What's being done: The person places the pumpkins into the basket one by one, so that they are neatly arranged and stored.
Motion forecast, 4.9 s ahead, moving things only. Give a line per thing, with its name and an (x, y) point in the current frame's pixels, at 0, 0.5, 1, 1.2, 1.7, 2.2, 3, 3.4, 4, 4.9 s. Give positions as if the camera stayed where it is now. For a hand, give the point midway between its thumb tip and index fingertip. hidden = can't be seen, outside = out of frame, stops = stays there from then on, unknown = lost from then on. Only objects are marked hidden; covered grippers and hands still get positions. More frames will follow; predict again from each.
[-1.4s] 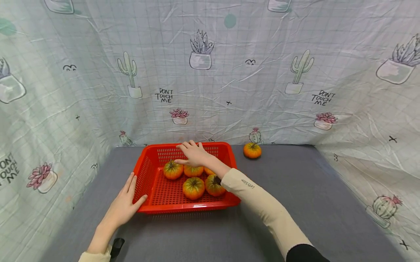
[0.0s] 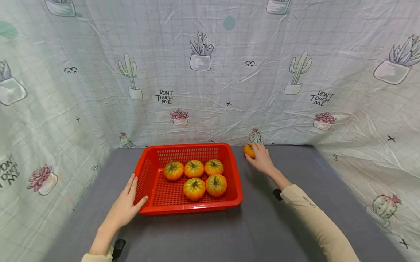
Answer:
small orange pumpkin: (251, 151) (251, 151) (251, 151) (251, 151) (252, 151) (251, 151) (250, 152) (252, 155) (249, 158) (244, 159)
right hand: (245, 150) (256, 150) (255, 147) (254, 147) (251, 147) (250, 150) (247, 152) (248, 154) (245, 157) (240, 159)

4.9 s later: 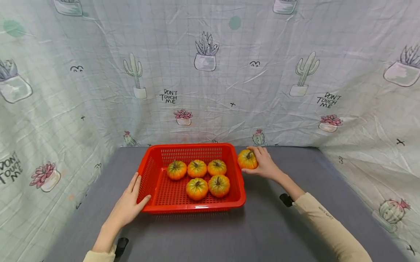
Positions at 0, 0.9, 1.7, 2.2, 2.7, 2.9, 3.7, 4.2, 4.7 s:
small orange pumpkin: (247, 160) (223, 159) (195, 153) (179, 153) (169, 161) (168, 166) (172, 180) (170, 184) (174, 185)
right hand: (244, 160) (218, 160) (189, 153) (172, 152) (164, 161) (162, 166) (166, 180) (165, 185) (169, 187)

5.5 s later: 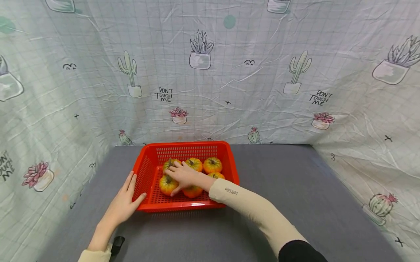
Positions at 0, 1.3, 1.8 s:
right hand: (165, 185) (175, 179) (204, 175)

